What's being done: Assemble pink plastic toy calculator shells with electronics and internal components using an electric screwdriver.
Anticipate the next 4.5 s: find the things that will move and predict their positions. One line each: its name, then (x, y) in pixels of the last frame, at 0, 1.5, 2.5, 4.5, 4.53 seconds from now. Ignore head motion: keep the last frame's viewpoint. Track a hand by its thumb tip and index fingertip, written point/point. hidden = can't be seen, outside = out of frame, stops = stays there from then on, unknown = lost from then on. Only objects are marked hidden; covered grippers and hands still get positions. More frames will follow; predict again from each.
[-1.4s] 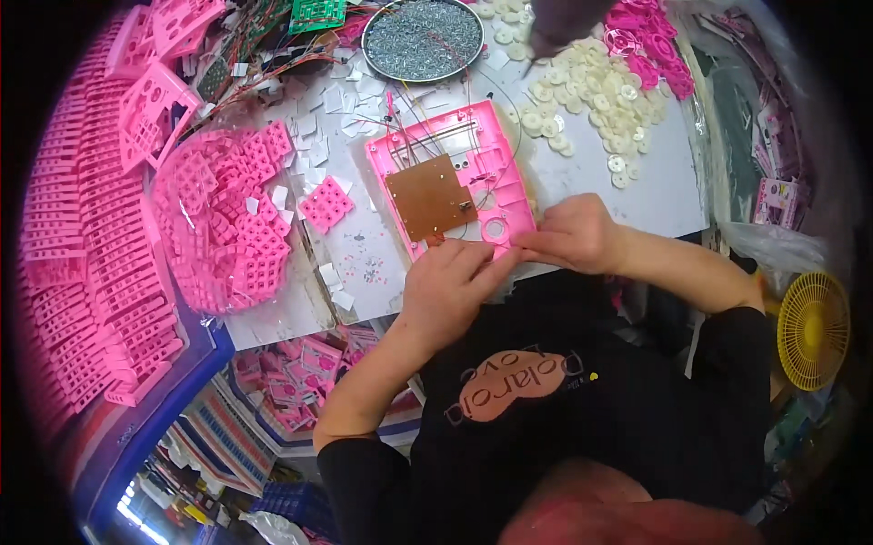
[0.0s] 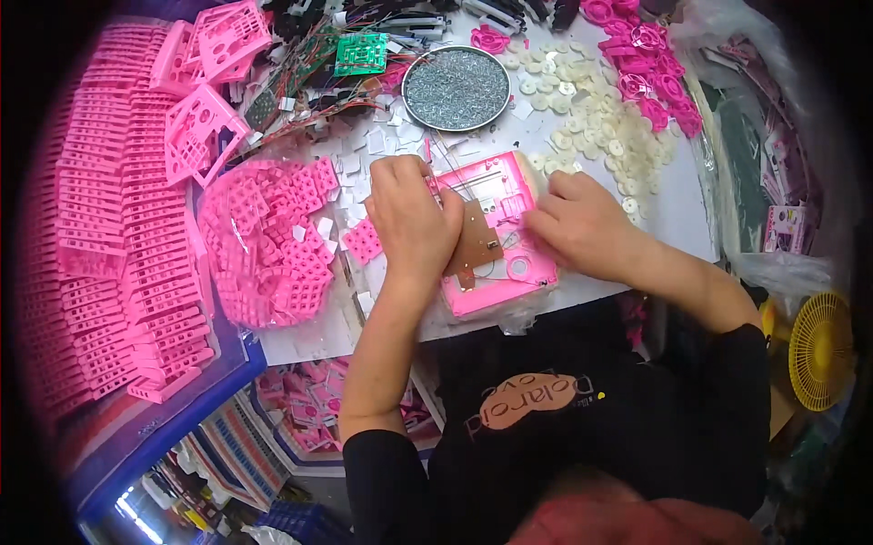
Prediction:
left hand: (445, 186)/(418, 169) (449, 178)/(425, 153) (474, 205)/(473, 200) (484, 198)/(478, 194) (483, 197)/(477, 195)
right hand: (546, 240)/(529, 219) (455, 150)/(452, 142) (518, 246)/(514, 235) (503, 212)/(503, 203) (504, 213)/(502, 203)

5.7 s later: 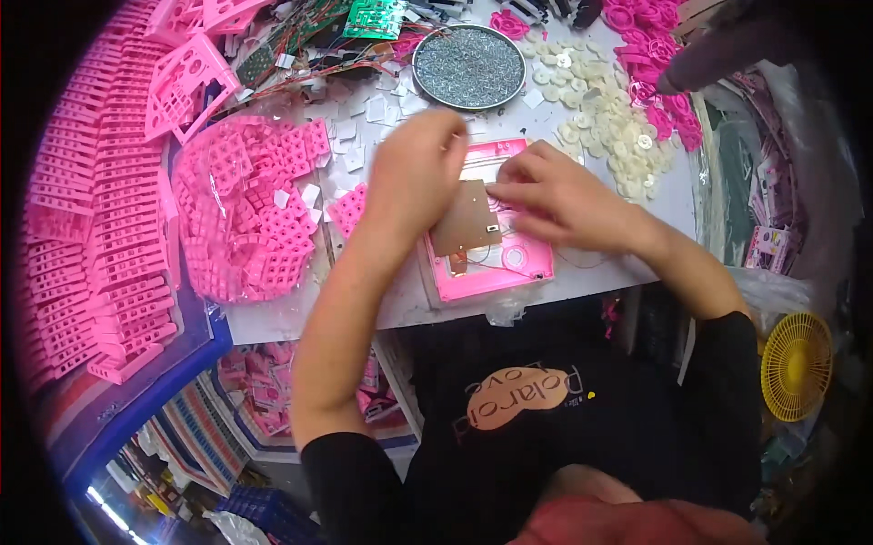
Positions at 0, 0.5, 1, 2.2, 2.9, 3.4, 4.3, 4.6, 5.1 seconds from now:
black and grey plastic mechanism: hidden hidden hidden (470, 204) (482, 209) (471, 223) (466, 232) (463, 230) (471, 221)
left hand: (465, 148)/(458, 139) (458, 172)/(452, 164) (467, 199)/(471, 185) (437, 189)/(434, 184) (443, 199)/(445, 193) (462, 207)/(459, 197) stops
right hand: (520, 214)/(500, 192) (497, 180)/(493, 165) (503, 200)/(478, 169) (496, 204)/(461, 157) (489, 233)/(477, 174) (492, 234)/(480, 204) (515, 231)/(507, 216) (509, 228)/(491, 207) (511, 229)/(487, 195)

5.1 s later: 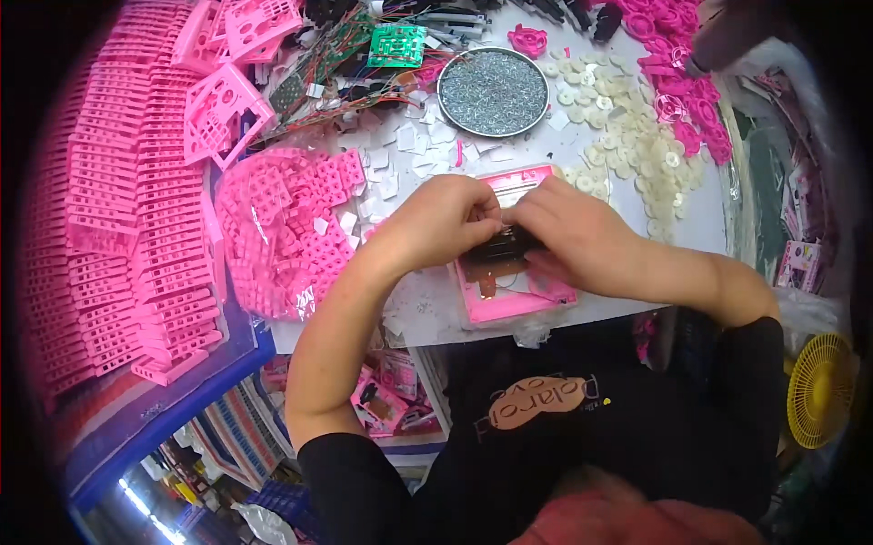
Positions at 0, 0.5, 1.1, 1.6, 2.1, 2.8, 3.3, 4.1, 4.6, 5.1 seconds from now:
black and grey plastic mechanism: (502, 244) (498, 251) (515, 236) (515, 236) (515, 236) (526, 229) (515, 236) (510, 250) (525, 233) (502, 196)
dark electric screwdriver: (737, 34) (737, 34) (623, 21) (537, 33) (632, 31) (718, 278) (711, 237) (640, 315) outside outside
left hand: (490, 227)/(485, 220) (497, 229)/(494, 221) (478, 106)/(470, 101) (500, 101)/(482, 107) (498, 106)/(489, 109) (520, 261)/(518, 257) (502, 265)/(487, 224) (507, 272)/(491, 246) (502, 260)/(490, 216) (500, 252)/(476, 203)
right hand: (538, 255)/(513, 223) (535, 264)/(521, 239) (586, 33)/outside outside (546, 67)/(519, 12) (567, 323)/(582, 250) (555, 267)/(573, 209) (495, 279)/(501, 262) (555, 252)/(526, 219) (523, 198)/(532, 156)

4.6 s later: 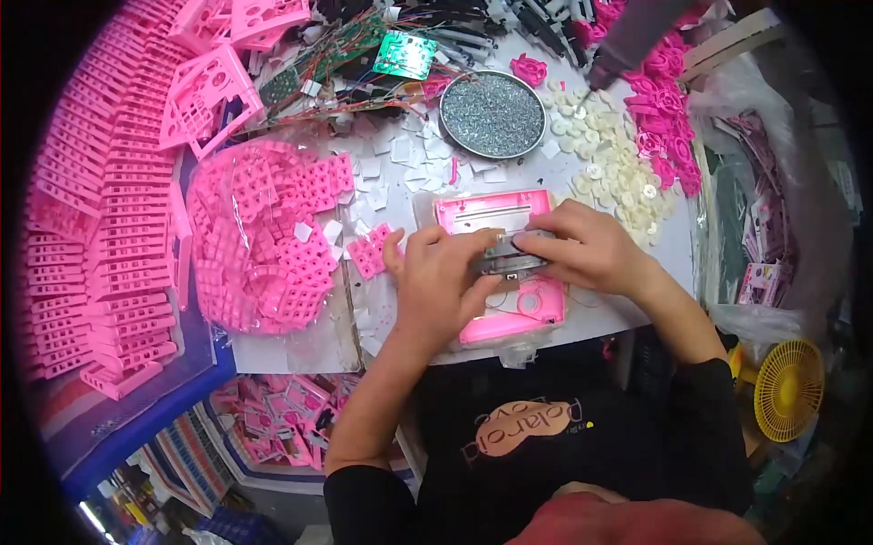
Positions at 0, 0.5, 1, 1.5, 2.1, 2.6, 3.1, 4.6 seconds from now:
black and grey plastic mechanism: (509, 255) (493, 216) (487, 214) (523, 205) (523, 205) (523, 205) (512, 208) hidden
dark electric screwdriver: (638, 33) (638, 33) (638, 33) (679, 121) (717, 181) (714, 184) (610, 147) (662, 43)
left hand: (487, 281)/(482, 236) (486, 272)/(468, 221) (476, 143)/(464, 139) (497, 123)/(491, 121) (519, 251)/(518, 246) (525, 239)/(523, 233) (494, 233)/(489, 212) (538, 225)/(544, 214)
right hand: (543, 273)/(521, 239) (519, 218)/(529, 179) (517, 230)/(519, 207) (680, 142)/(552, 18) (606, 216)/(587, 157) (598, 209)/(595, 158) (516, 176)/(522, 150) (572, 265)/(568, 260)

